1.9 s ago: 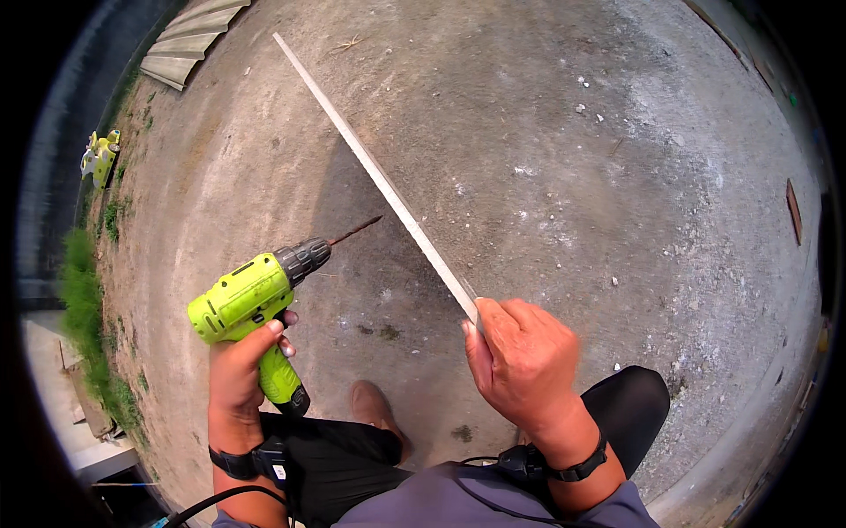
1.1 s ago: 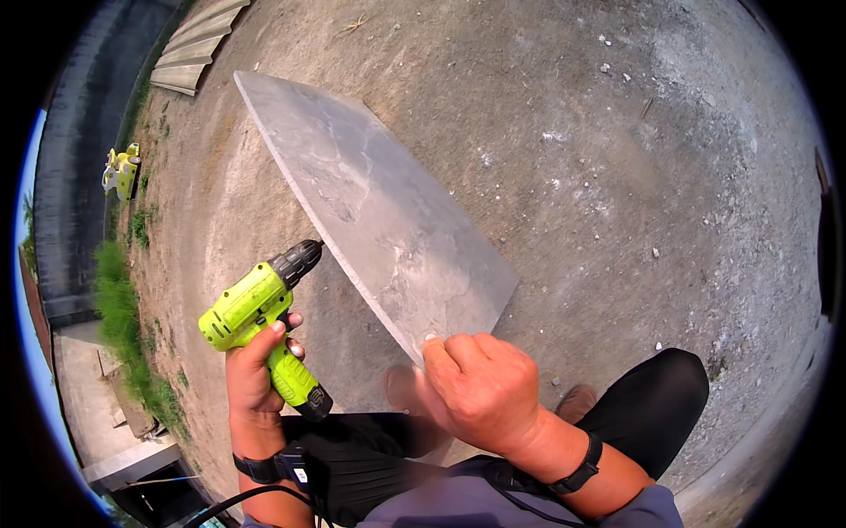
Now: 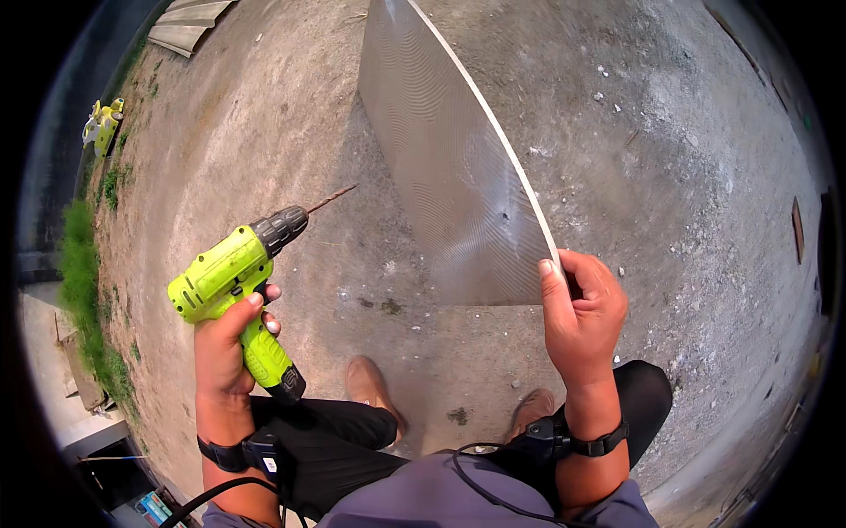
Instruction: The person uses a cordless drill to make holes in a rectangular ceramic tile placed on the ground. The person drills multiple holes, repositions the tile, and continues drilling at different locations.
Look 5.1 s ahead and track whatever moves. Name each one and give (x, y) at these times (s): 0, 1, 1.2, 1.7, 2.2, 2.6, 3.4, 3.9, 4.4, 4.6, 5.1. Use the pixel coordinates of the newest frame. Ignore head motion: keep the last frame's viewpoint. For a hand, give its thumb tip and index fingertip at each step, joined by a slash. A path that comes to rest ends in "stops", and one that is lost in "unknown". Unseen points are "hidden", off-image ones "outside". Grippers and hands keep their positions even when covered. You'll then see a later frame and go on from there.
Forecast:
lime green cordless drill: (233, 277) (267, 282) (295, 295) (390, 319) (425, 311) (433, 308) (463, 306) (471, 302) (472, 306) (472, 310) (470, 301)
rectangular gray ceramic tile: (443, 172) (422, 197) (419, 197) (420, 193) (420, 184) stops
left hand: (255, 299)/(252, 268) (294, 310)/(288, 273) (326, 327)/(320, 291) (408, 350)/(407, 322) (444, 333)/(438, 319) (451, 329)/(445, 318) (467, 292)/(455, 273) (476, 301)/(466, 286) (474, 313)/(472, 295) (472, 315)/(473, 299) (473, 302)/(471, 293)
right hand: (548, 267)/(552, 262) (490, 309)/(493, 308) (487, 309)/(493, 307) (487, 309)/(494, 307) (449, 341)/(446, 327) (445, 362)/(428, 336) (442, 344)/(445, 328) (439, 341)/(455, 331) (450, 343)/(467, 337) stops

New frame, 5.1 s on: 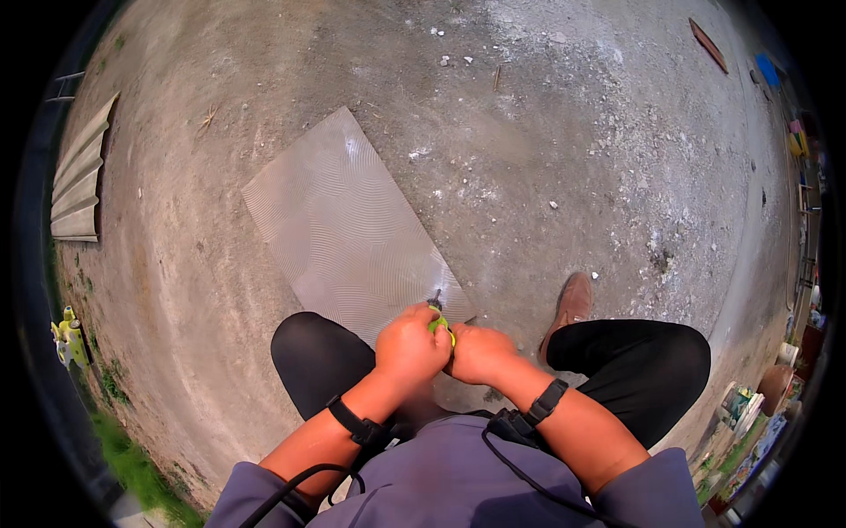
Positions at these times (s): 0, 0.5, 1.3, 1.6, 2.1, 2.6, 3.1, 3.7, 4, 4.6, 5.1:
left hand: (440, 327)/(435, 319) (442, 332)/(439, 323) (448, 336)/(447, 327) (448, 337)/(447, 328) (452, 338)/(448, 330) stops

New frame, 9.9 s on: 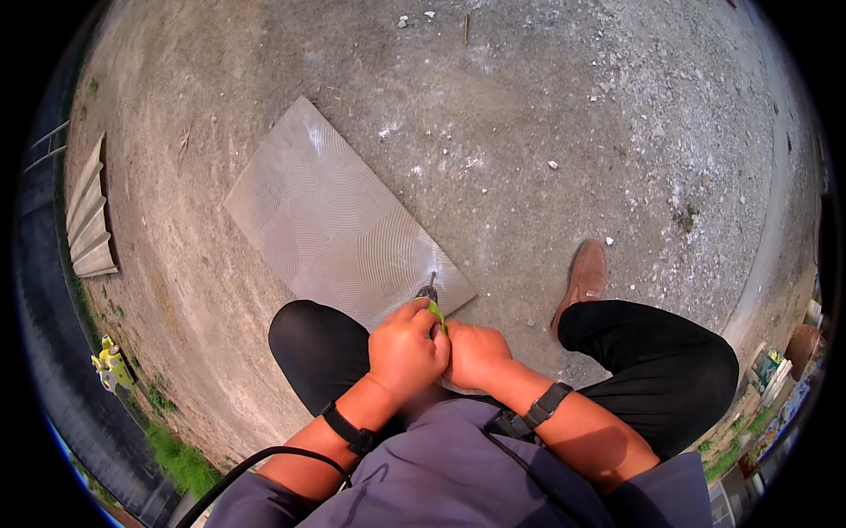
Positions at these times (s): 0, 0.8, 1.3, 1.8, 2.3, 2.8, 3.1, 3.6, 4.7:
lime green cordless drill: (435, 312) (399, 316) (335, 300) (251, 293) (245, 311) (240, 317) (233, 325) (193, 377) (181, 380)
rectangular gray ceramic tile: (337, 220) (337, 220) (337, 220) (337, 220) (344, 231) (333, 227) (294, 200) (250, 271) (283, 307)
left hand: (436, 329)/(435, 323) (406, 344)/(363, 302) (361, 306)/(365, 286) (262, 303)/(279, 279) (253, 321)/(270, 292) (248, 328)/(262, 299) (248, 338)/(255, 302) (205, 389)/(194, 351) (195, 397)/(182, 363)
right hand: (435, 355)/(450, 343) (423, 352)/(434, 317) (381, 357)/(368, 289) (467, 293)/(476, 272) (459, 287)/(476, 268) (470, 255)/(481, 258) (433, 176)/(459, 168) (403, 312)/(412, 309) (401, 394)/(391, 381)

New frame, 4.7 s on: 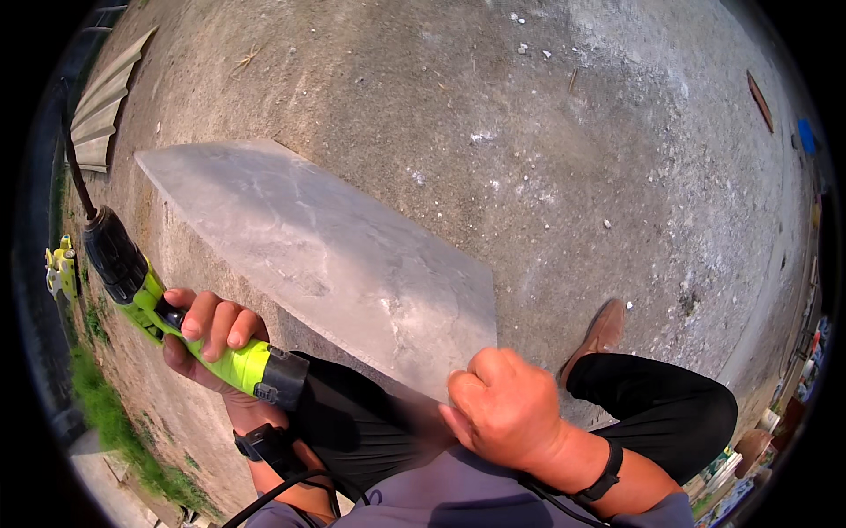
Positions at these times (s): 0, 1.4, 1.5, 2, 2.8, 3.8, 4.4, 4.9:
lime green cordless drill: (156, 310) (422, 304) (426, 300) (447, 283) (472, 291) (461, 294) (464, 295) (471, 298)
rectangular gray ceramic tile: (346, 264) (408, 194) (405, 194) (401, 192) (398, 189) (407, 186) stops
left hand: (168, 343)/(168, 287) (429, 341)/(425, 316) (434, 334)/(428, 315) (452, 316)/(438, 306) (471, 326)/(462, 289) (468, 322)/(464, 305) (475, 323)/(463, 303) (490, 319)/(471, 307)
right hand: (458, 404)/(464, 386) (528, 247)/(529, 251) (524, 249)/(526, 250) (515, 259)/(519, 253) (508, 270)/(510, 261) (556, 174)/(549, 166) (631, 91)/(604, 77) (569, 109)/(541, 108)

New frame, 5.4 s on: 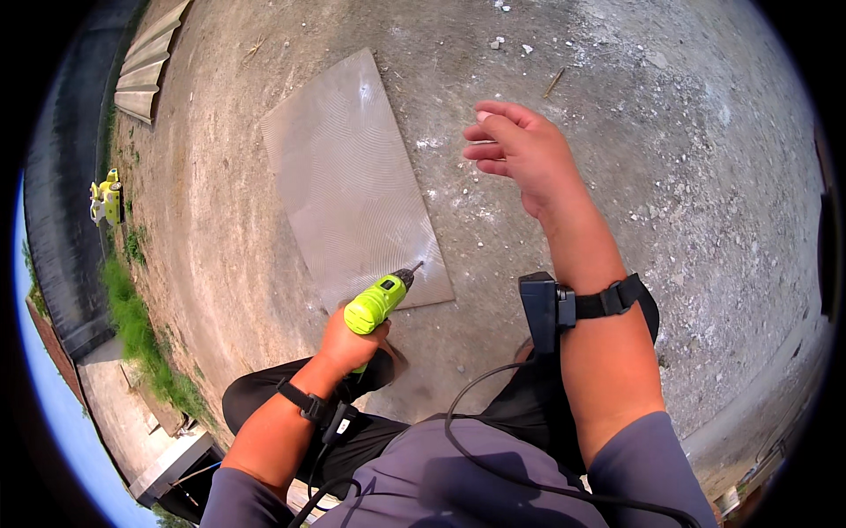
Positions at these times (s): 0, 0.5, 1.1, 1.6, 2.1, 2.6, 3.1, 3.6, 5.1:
right hand: (483, 113)/(476, 109) (461, 112)/(457, 108) (473, 111)/(467, 108) (474, 110)/(468, 106) (474, 109)/(468, 105) stops

